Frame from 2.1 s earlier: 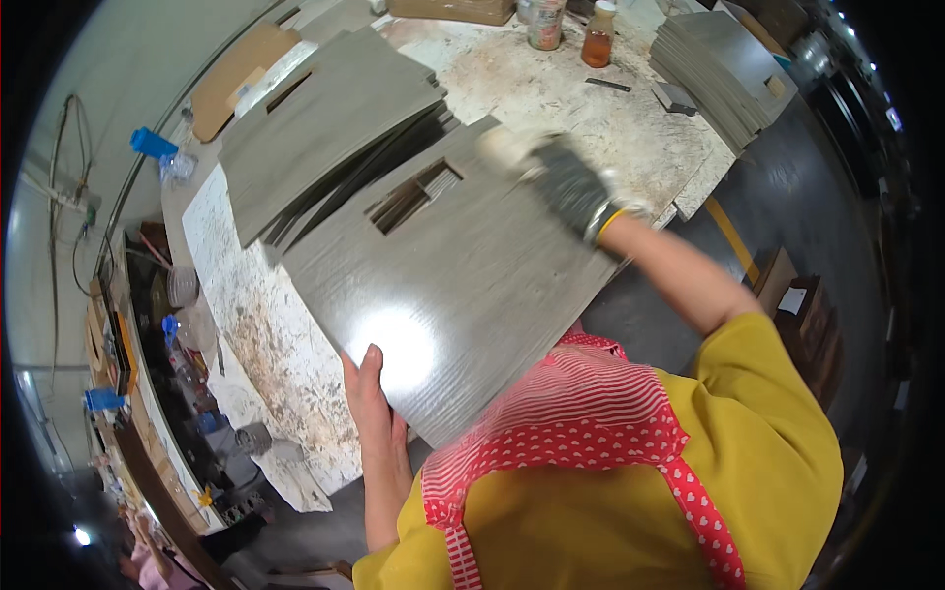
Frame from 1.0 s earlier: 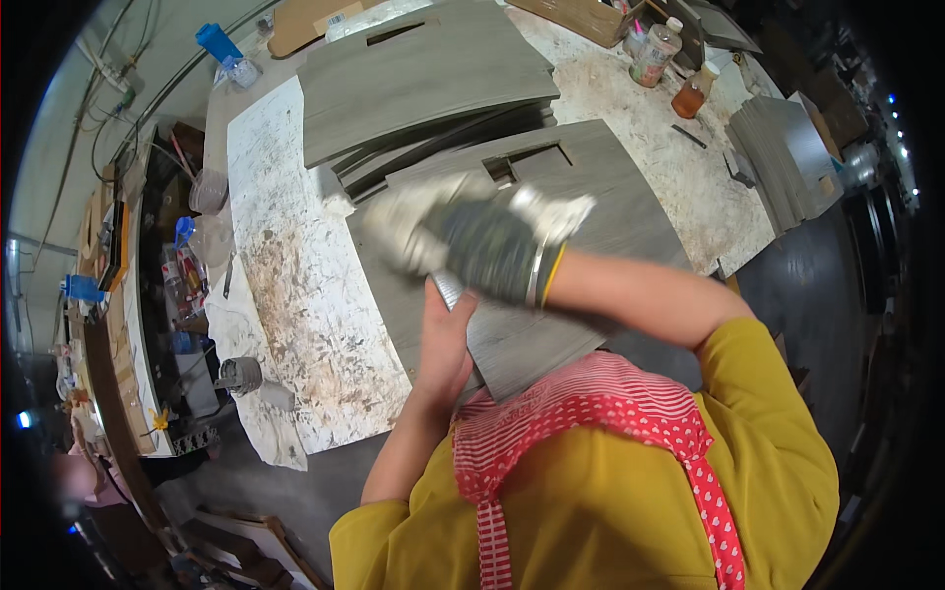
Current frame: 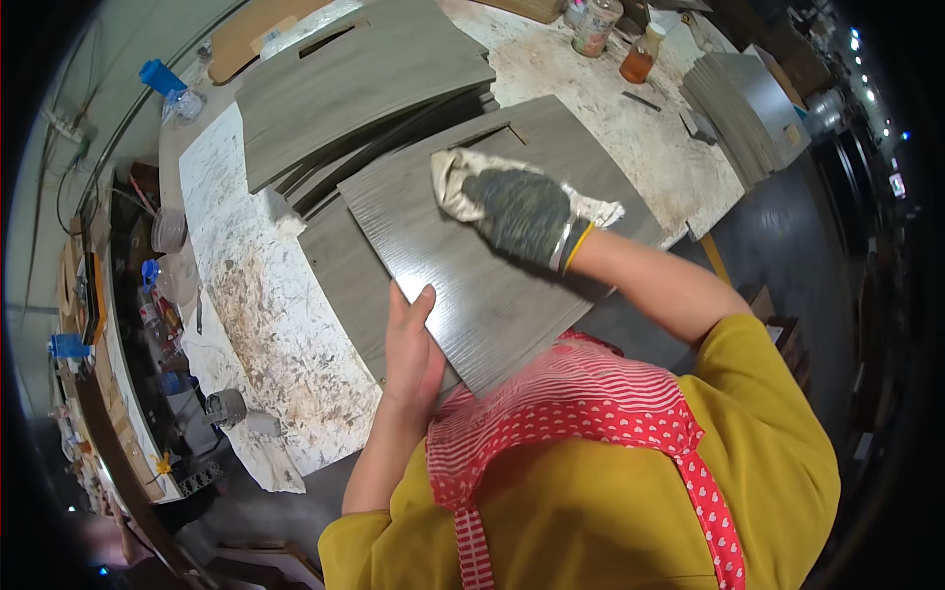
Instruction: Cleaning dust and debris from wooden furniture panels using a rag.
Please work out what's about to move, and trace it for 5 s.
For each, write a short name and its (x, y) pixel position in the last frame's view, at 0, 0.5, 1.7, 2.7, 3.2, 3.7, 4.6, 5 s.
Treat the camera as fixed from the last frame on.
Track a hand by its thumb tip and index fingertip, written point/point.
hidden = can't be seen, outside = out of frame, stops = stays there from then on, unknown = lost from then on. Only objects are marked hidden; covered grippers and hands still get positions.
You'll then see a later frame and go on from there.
off-white rag: (464, 180) (476, 170) (562, 123) (472, 159) (505, 140) (496, 138) (499, 143) (593, 84)
gray wooden panel with slot: (487, 243) (490, 245) (501, 236) (502, 246) (495, 237) (496, 232) (510, 223) (515, 208)
left hand: (434, 289)/(425, 258) (429, 282)/(426, 258) (475, 190)/(451, 182) (427, 195)/(420, 177) (432, 210)/(418, 179) (430, 210)/(417, 178) (411, 222)/(402, 192) (400, 219)/(389, 197)
right hand: (481, 206)/(467, 184) (493, 208)/(494, 193) (571, 155)/(578, 129) (501, 188)/(492, 165) (515, 160)/(520, 153) (518, 172)/(511, 159) (541, 187)/(523, 152) (585, 96)/(587, 86)

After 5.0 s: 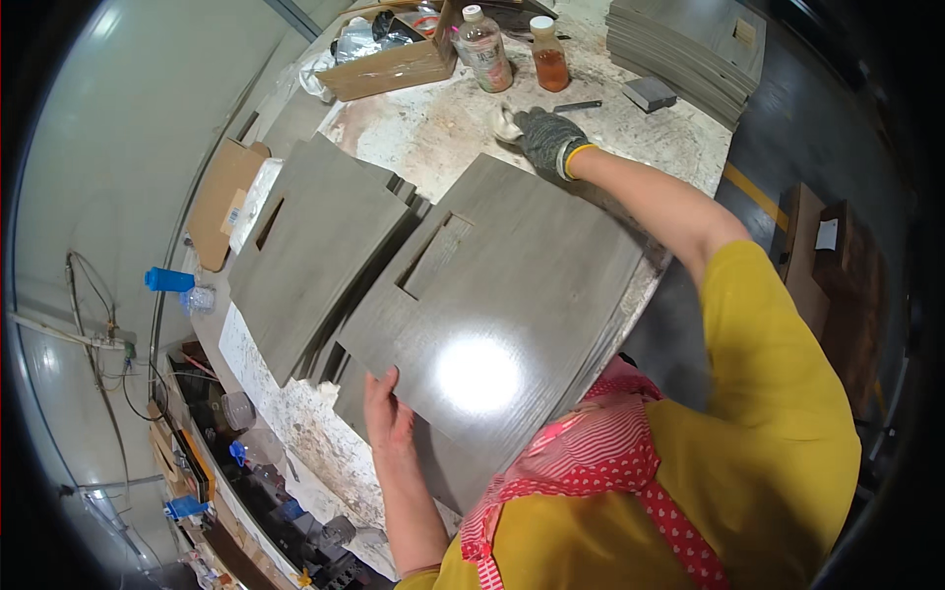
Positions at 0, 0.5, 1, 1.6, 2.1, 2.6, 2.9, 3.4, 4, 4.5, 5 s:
off-white rag: (509, 124) (551, 136) outside (273, 497) (262, 445) outside outside (497, 42) (556, 119) (562, 156) (593, 78)
gray wooden panel with slot: (495, 302) (468, 295) (413, 352) (427, 438) (410, 420) (508, 398) (481, 360) (497, 334) (483, 271) (472, 313) (466, 350)
small bottle of amber liquid: (549, 56) (549, 56) (549, 56) (549, 56) (549, 56) (549, 56) (549, 56) (501, 70) (530, 64) (559, 93) (539, 61)
left hand: (395, 371)/(383, 347) (384, 393)/(357, 362) (337, 444)/(309, 416) (356, 458)/(332, 433) (350, 440)/(332, 421) (358, 501)/(345, 477) (317, 490)/(302, 460) (288, 436)/(284, 421) (275, 354)/(272, 331) (260, 453)/(251, 425) (277, 495)/(263, 467)
right hand: (507, 144)/(506, 128) (534, 135)/(513, 121) (636, 35)/(615, 17) (348, 480)/(271, 487) (350, 444)/(277, 439) outside outside (511, 47)/(503, 34) (588, 84)/(577, 92) (609, 116)/(586, 123) (601, 41)/(591, 45)

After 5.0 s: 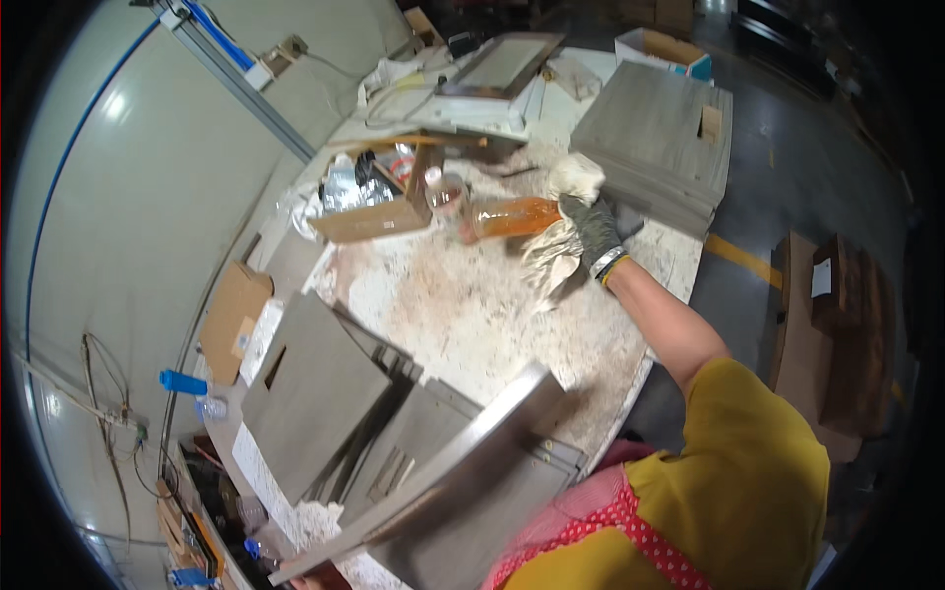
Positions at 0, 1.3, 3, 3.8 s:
off-white rag: (561, 236) (429, 172) (330, 498) (406, 245)
gray wooden panel with slot: (450, 494) (433, 480) (438, 450) (405, 459)
left hand: outside/(284, 571) (328, 554)/(306, 533) (321, 534)/(297, 509) (301, 543)/(287, 522)
right hand: (566, 197)/(559, 199) (538, 171)/(484, 150) (297, 554)/(267, 535) (429, 293)/(435, 291)

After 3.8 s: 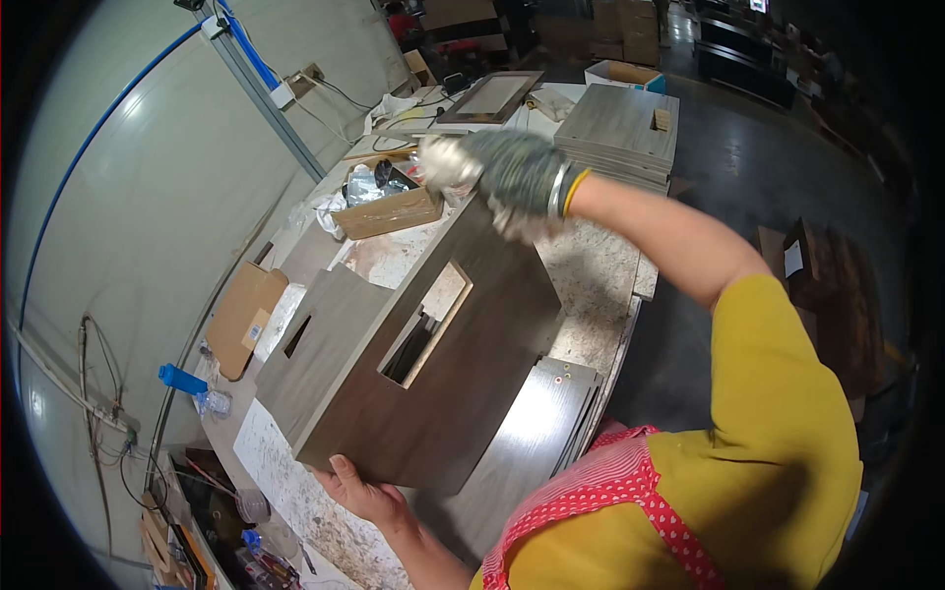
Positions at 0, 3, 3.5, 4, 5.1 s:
off-white rag: (452, 165) (447, 269) (381, 368) (339, 376) (514, 334)
gray wooden panel with slot: (443, 354) (343, 383) (365, 454) (372, 446) (394, 411)
left hand: (329, 463)/(314, 445) (255, 530)/(253, 497) (269, 542)/(215, 507) (255, 535)/(250, 510) (267, 541)/(262, 517)
right hand: (467, 196)/(469, 201) (421, 326)/(418, 303) (450, 356)/(386, 321) (396, 367)/(344, 346) (522, 370)/(507, 349)

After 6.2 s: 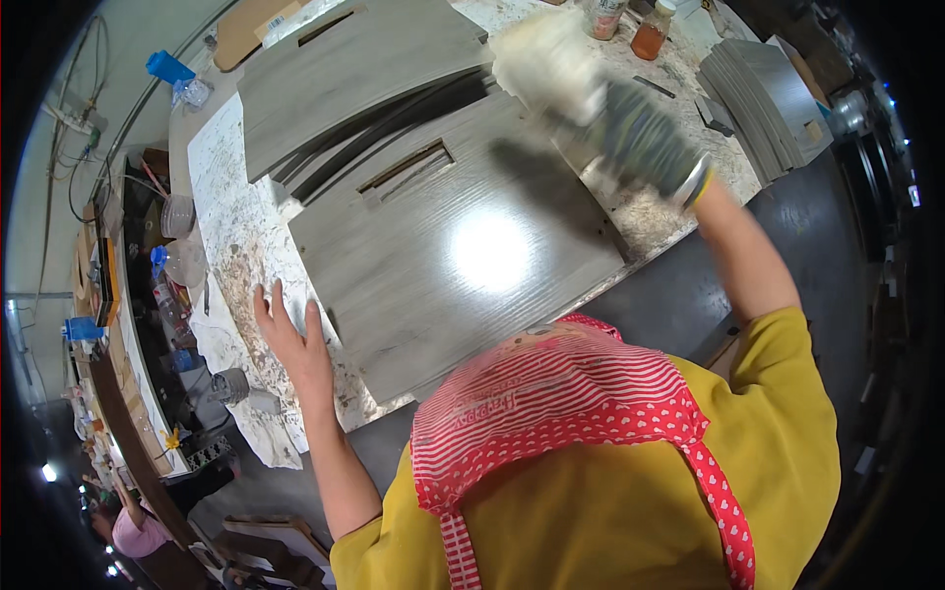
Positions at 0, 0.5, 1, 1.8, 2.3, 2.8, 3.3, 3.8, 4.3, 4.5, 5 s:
off-white rag: (549, 66) (609, 90) (602, 73) (614, 113) (472, 296) (420, 299) (368, 195) (439, 98) (568, 67) (533, 69) (598, 164)
gray wooden panel with slot: (359, 71) (359, 71) (359, 71) (404, 151) (486, 215) (484, 206) (489, 214) (486, 217) (478, 214) (483, 215) (488, 221)
left hand: (309, 306)/(272, 283) (332, 303)/(307, 286) (306, 287)/(296, 271) (322, 272)/(312, 249) (420, 340)/(409, 311) (428, 331)/(422, 301) (433, 343)/(424, 324) (429, 341)/(421, 313) (423, 340)/(414, 312) (425, 341)/(415, 315) (389, 308)/(399, 307)
right hand: (559, 152)/(532, 108) (612, 150)/(605, 118) (600, 70)/(604, 68) (610, 135)/(600, 124) (526, 291)/(505, 251) (473, 266)/(448, 236) (390, 213)/(378, 206) (452, 117)/(439, 93) (579, 84)/(572, 71) (566, 86)/(559, 71) (628, 176)/(619, 152)

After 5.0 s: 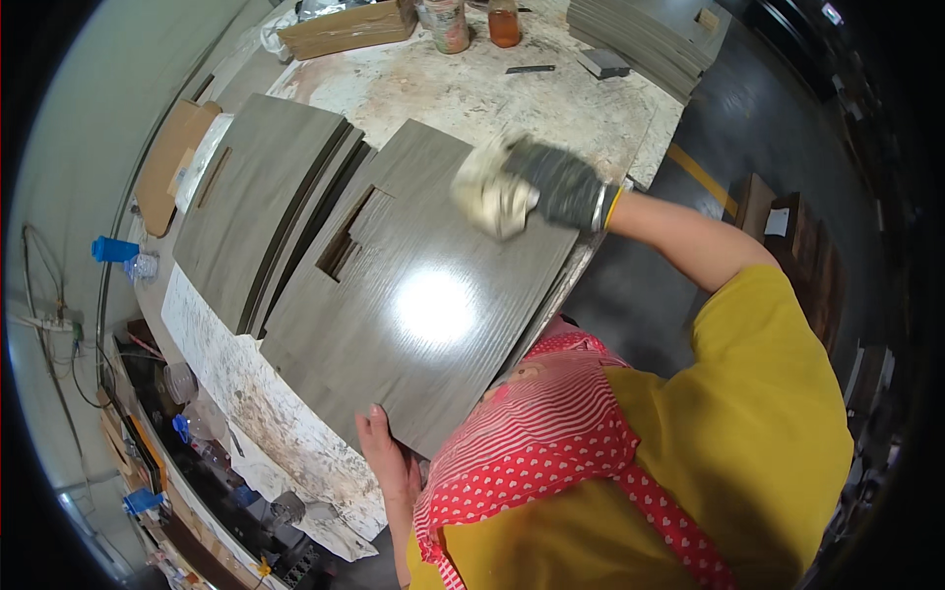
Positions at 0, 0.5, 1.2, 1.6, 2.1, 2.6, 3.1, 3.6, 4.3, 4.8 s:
off-white rag: (495, 189) (527, 112) (554, 33) (254, 458) outside (499, 142) outside hidden (268, 62) (265, 56)
gray wooden panel with slot: (425, 288) (419, 288) (305, 358) (403, 367) (337, 306) (333, 241) (299, 214) (262, 416) (235, 321) (255, 304)
left hand: (372, 405)/(383, 398) (388, 403)/(384, 401) (240, 444)/(213, 414) (269, 438)/(242, 408) (232, 453)/(201, 426) (211, 459)/(194, 432) (133, 501)/(109, 467) unknown
right hand: (529, 183)/(508, 167) (539, 144)/(531, 118) (545, 82)/(531, 61) (301, 433)/(218, 426) (477, 26)/outside (475, 166)/(458, 171) outside unknown

